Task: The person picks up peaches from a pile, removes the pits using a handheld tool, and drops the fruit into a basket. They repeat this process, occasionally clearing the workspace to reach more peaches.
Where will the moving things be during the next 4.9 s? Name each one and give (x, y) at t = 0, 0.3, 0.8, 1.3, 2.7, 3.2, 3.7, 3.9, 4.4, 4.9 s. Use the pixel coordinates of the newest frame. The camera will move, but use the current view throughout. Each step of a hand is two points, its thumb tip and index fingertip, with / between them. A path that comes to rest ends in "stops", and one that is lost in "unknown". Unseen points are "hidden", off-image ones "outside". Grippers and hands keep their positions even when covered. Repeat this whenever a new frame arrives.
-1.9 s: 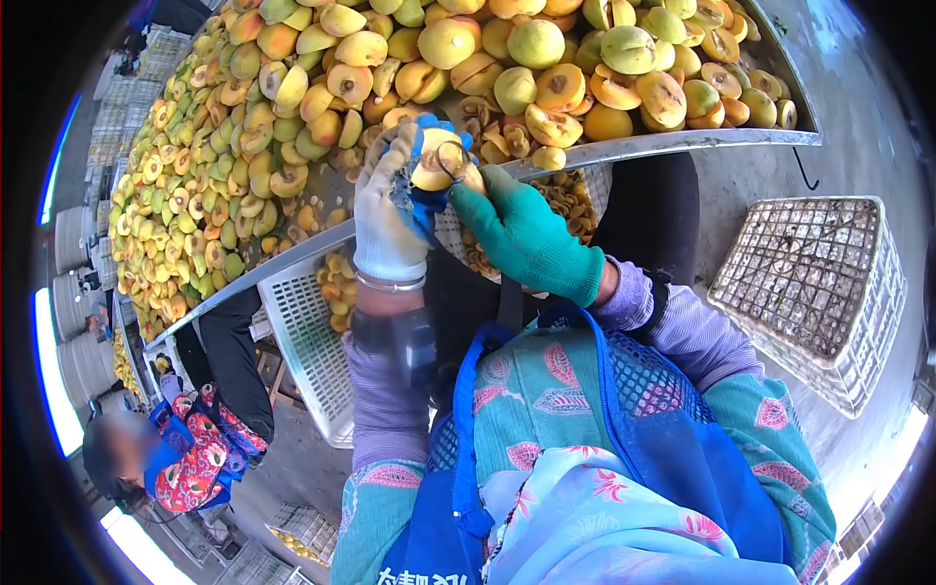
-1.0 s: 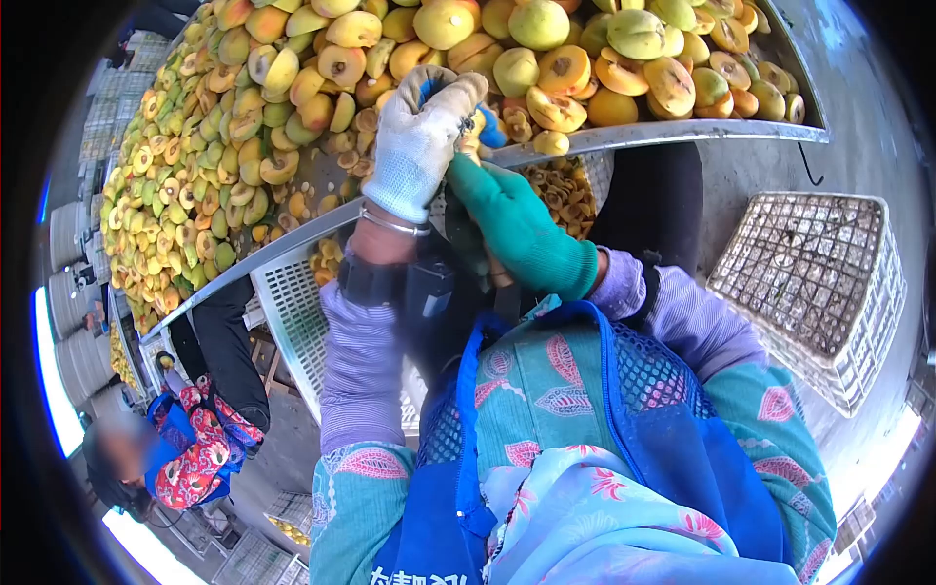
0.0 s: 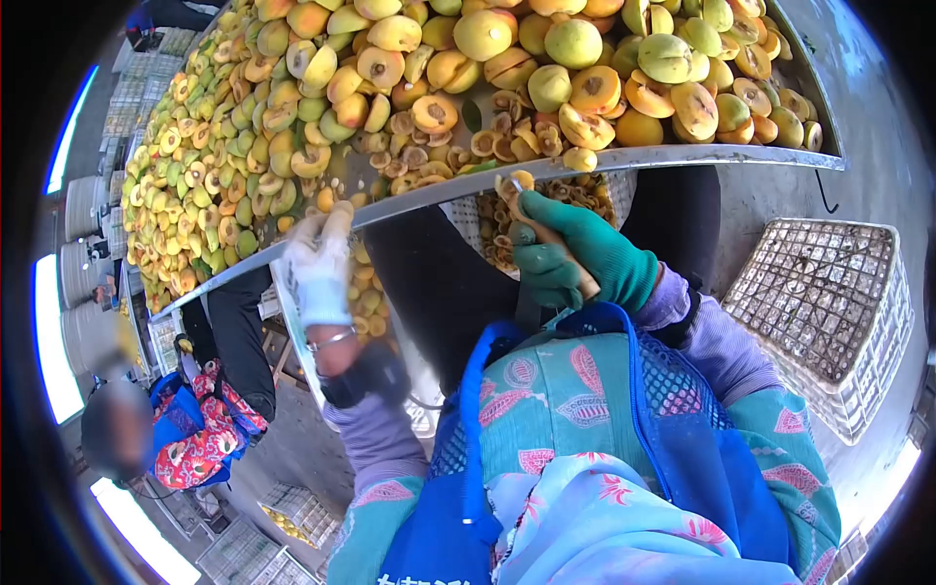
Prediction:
wooden-handled pitting tool: (547, 238) (579, 218) (650, 141) (757, 174) (491, 187) (503, 164) (509, 156) (510, 154) (530, 235) (524, 225)
yellow peach half: (434, 113) (424, 128) (407, 155) (425, 175) (484, 154) (503, 129) (510, 118) (513, 120) (522, 154) (501, 154)
left hand: (344, 187)/(342, 194) (463, 109)/(436, 101) (401, 139)/(402, 124) (387, 146)/(436, 129) (465, 104)/(486, 113) (464, 88)/(491, 95) (461, 79)/(499, 89) (455, 79)/(501, 89) (513, 102)/(531, 129) (479, 106)/(508, 124)
right hand: (522, 193)/(524, 239) (557, 185)/(549, 232) (628, 78)/(609, 96) (583, 200)/(553, 203) (474, 196)/(469, 193) (488, 172)/(486, 189) (488, 169)/(486, 179) (493, 167)/(492, 177) (518, 169)/(502, 225) (497, 166)/(498, 222)

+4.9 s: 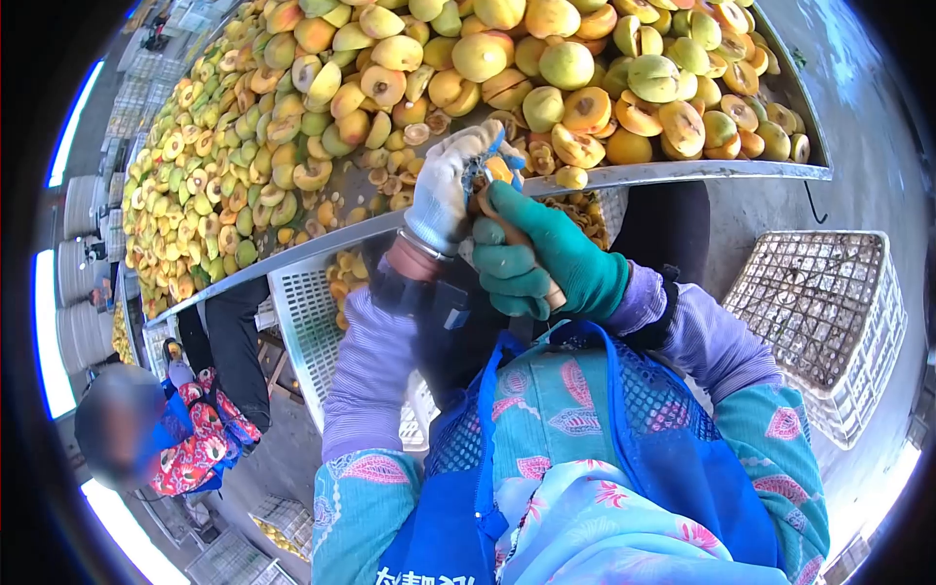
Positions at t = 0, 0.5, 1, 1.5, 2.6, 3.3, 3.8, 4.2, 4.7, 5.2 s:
wooden-handled pitting tool: (516, 238) (485, 262) (617, 283) (516, 183) (510, 251) (522, 236) (524, 167) (482, 168) (491, 176) (521, 219)
yellow peach half: (496, 171) (431, 203) hidden hidden hidden hidden hidden hidden hidden hidden
yellow peach half: (578, 146) (578, 146) (586, 141) (472, 165) (493, 169) (359, 241) hidden hidden hidden hidden
yellow peach half: hidden hidden hidden hidden hidden hidden (387, 68) (455, 151) (476, 157) (514, 153)
left hand: (476, 126)/(503, 143) (387, 163)/(432, 172) (590, 145)/(536, 144) (434, 136)/(486, 126) (464, 126)/(491, 134) (335, 197)/(352, 200) (392, 71)/(388, 48) (412, 121)/(440, 108) (449, 110)/(472, 114) (498, 99)/(533, 134)
right hand: (492, 182)/(492, 235) (471, 206)/(484, 258) (598, 235)/(598, 275) (509, 202)/(524, 195) (490, 200)/(483, 243) (507, 201)/(510, 254) (509, 162)/(504, 196) (473, 181)/(477, 180) (480, 184)/(480, 193) (513, 163)/(501, 210)

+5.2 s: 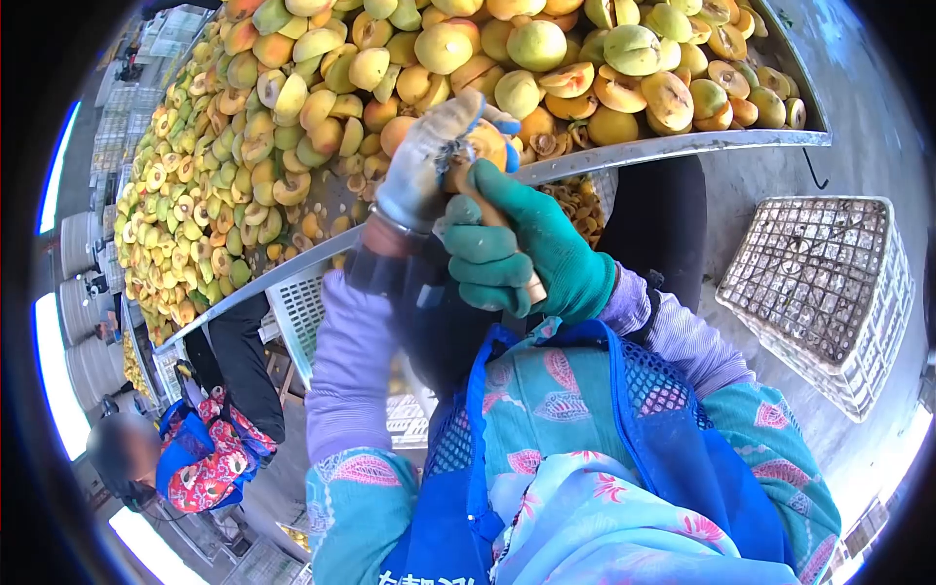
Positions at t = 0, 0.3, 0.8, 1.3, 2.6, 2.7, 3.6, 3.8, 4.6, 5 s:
wooden-handled pitting tool: (494, 222) (498, 207) (486, 279) (521, 192) (458, 224) (455, 236) (417, 180) (431, 177) (468, 235) (523, 267)
yellow peach half: (484, 149) (493, 153) (304, 283) hidden hidden hidden hidden hidden hidden hidden
yellow peach half: hidden hidden hidden (407, 127) (440, 155) (417, 169) hidden hidden hidden hidden
yellow peach half: hidden hidden hidden hidden hidden hidden (394, 162) (406, 158) (440, 169) hidden
left hand: (459, 94)/(502, 126) (461, 131)/(493, 132) (282, 267)/(303, 254) (422, 135)/(397, 109) (378, 125)/(443, 121) (346, 154)/(411, 139) (346, 148)/(377, 128) (392, 155)/(373, 126) (403, 125)/(454, 140) (339, 213)/(313, 214)
right hand: (481, 162)/(471, 217) (490, 181)/(516, 237) (469, 236)/(480, 299) (509, 188)/(498, 232) (451, 179)/(453, 233) (458, 191)/(466, 246) (408, 199)/(430, 189) (417, 199)/(438, 190) (454, 185)/(454, 241) (505, 212)/(505, 262)

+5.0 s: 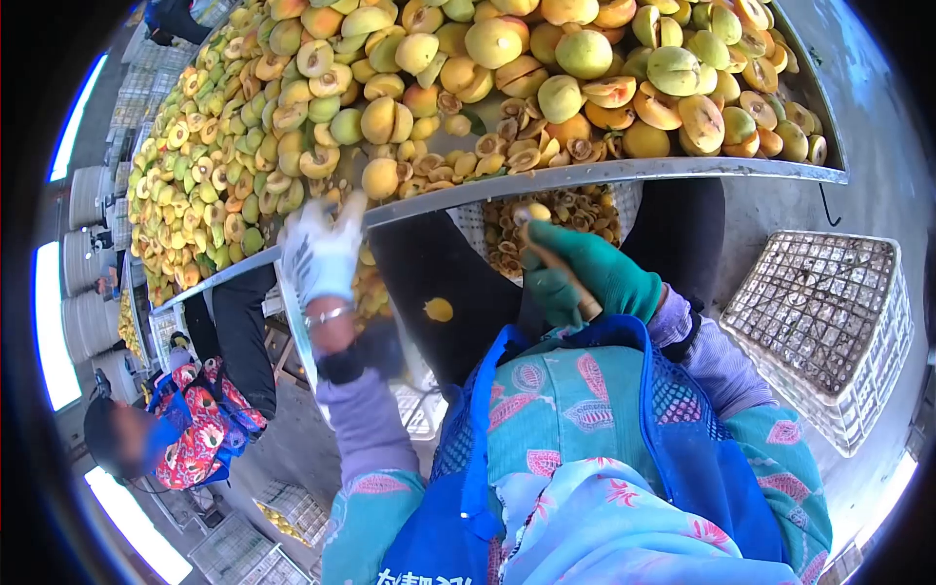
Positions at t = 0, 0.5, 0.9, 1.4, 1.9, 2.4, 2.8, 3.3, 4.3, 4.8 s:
wooden-handled pitting tool: (553, 263) (467, 186) (477, 183) (503, 233) (545, 254) (457, 166) (479, 180) (501, 215) (523, 215) (520, 217)
yellow peach half: (380, 178) (437, 167) (472, 149) (478, 163) hidden hidden hidden hidden hidden hidden
yellow peach half: (379, 120) (379, 120) (379, 120) (379, 120) (379, 120) (404, 146) (470, 159) (483, 159) (520, 146) (466, 164)
left hand: (370, 189)/(341, 188) (392, 138)/(431, 125) (439, 119)/(449, 119) (453, 119)/(480, 132) (361, 184)/(350, 183) (364, 131)/(388, 105) (434, 124)/(466, 119) (442, 131)/(463, 116) (495, 100)/(522, 110) (419, 137)/(461, 128)
right hand: (541, 208)/(536, 256) (457, 197)/(471, 199) (460, 193)/(470, 206) (491, 187)/(491, 235) (532, 201)/(524, 241) (456, 179)/(471, 189) (470, 188)/(483, 194) (491, 178)/(490, 234) (516, 156)/(500, 213) (527, 168)/(528, 220)

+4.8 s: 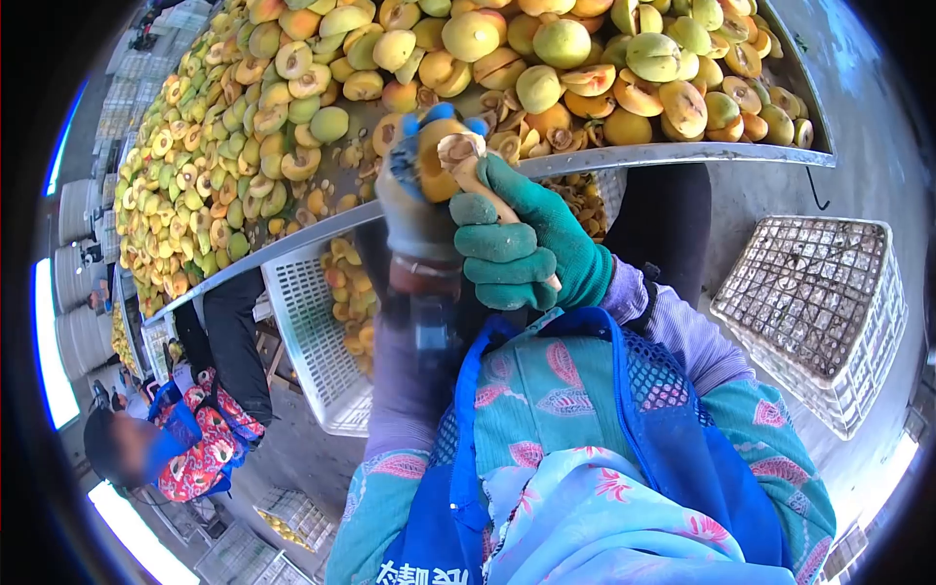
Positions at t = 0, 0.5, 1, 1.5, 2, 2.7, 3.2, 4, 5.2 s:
wooden-handled pitting tool: (497, 208) (523, 176) (477, 176) (476, 174) (502, 202) (513, 196) (510, 204) (459, 169) (508, 224)
yellow peach half: (386, 135) (399, 130) (451, 150) (465, 147) (483, 141) (461, 146) hidden hidden hidden
greenish peach half: (329, 124) (329, 124) (329, 124) (329, 124) (329, 124) (329, 124) (333, 109) (441, 144) (505, 137)
left hand: (396, 133)/(439, 122) (412, 124)/(389, 107) (414, 111)/(451, 110) (436, 97)/(461, 106) (441, 111)/(473, 109) (419, 116)/(455, 124) (346, 121)/(345, 99) (409, 119)/(439, 112) (489, 85)/(513, 103)
right hand: (504, 158)/(505, 210) (506, 170)/(505, 201) (461, 192)/(467, 185) (455, 177)/(455, 200) (493, 165)/(488, 226) (511, 153)/(519, 207) (487, 172)/(485, 209) (442, 180)/(450, 187) (498, 157)/(480, 217)

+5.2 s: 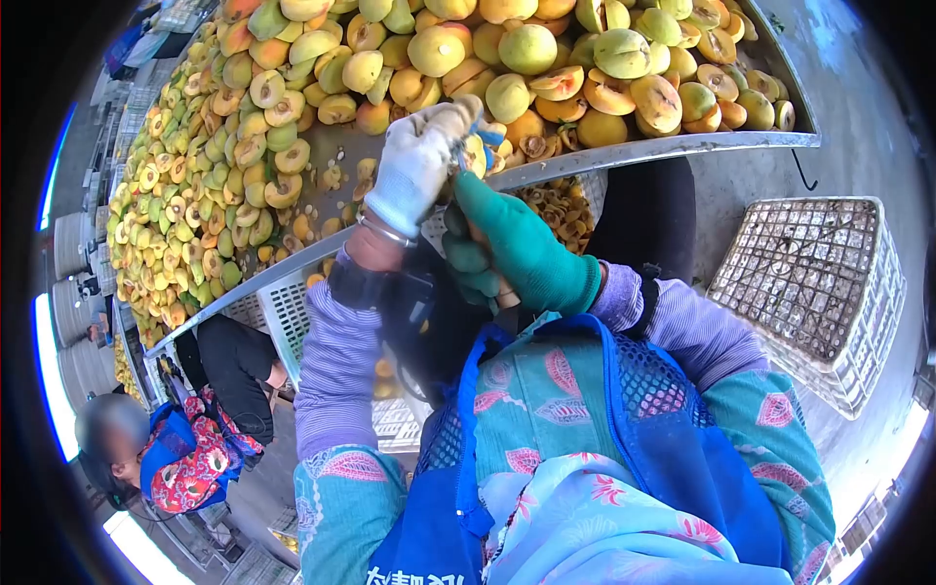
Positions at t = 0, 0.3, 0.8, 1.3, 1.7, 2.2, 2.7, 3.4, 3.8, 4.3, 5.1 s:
wooden-handled pitting tool: (481, 241) (481, 242) (484, 232) (499, 229) (449, 168) (443, 177) (456, 174) (468, 172) (466, 185) (490, 227) (493, 235)
yellow peach half: (336, 108) (336, 108) (336, 108) (336, 108) (367, 145) (419, 164) (438, 154) (461, 152) (464, 147) (479, 145) hidden
left hand: (452, 102)/(480, 117) (463, 112)/(479, 114) (458, 106)/(491, 127) (340, 174)/(310, 179) (358, 142)/(373, 123) (382, 138)/(409, 122) (406, 124)/(423, 115) (436, 125)/(437, 119) (434, 113)/(452, 117) (461, 89)/(493, 117) (364, 123)/(336, 105)
right hand: (465, 175)/(453, 236) (462, 178)/(449, 238) (473, 175)/(469, 228) (483, 179)/(472, 223) (443, 176)/(449, 198) (432, 189)/(439, 195) (445, 184)/(445, 195) (452, 179)/(449, 201) (453, 178)/(443, 206) (469, 162)/(458, 220) (471, 180)/(467, 223)

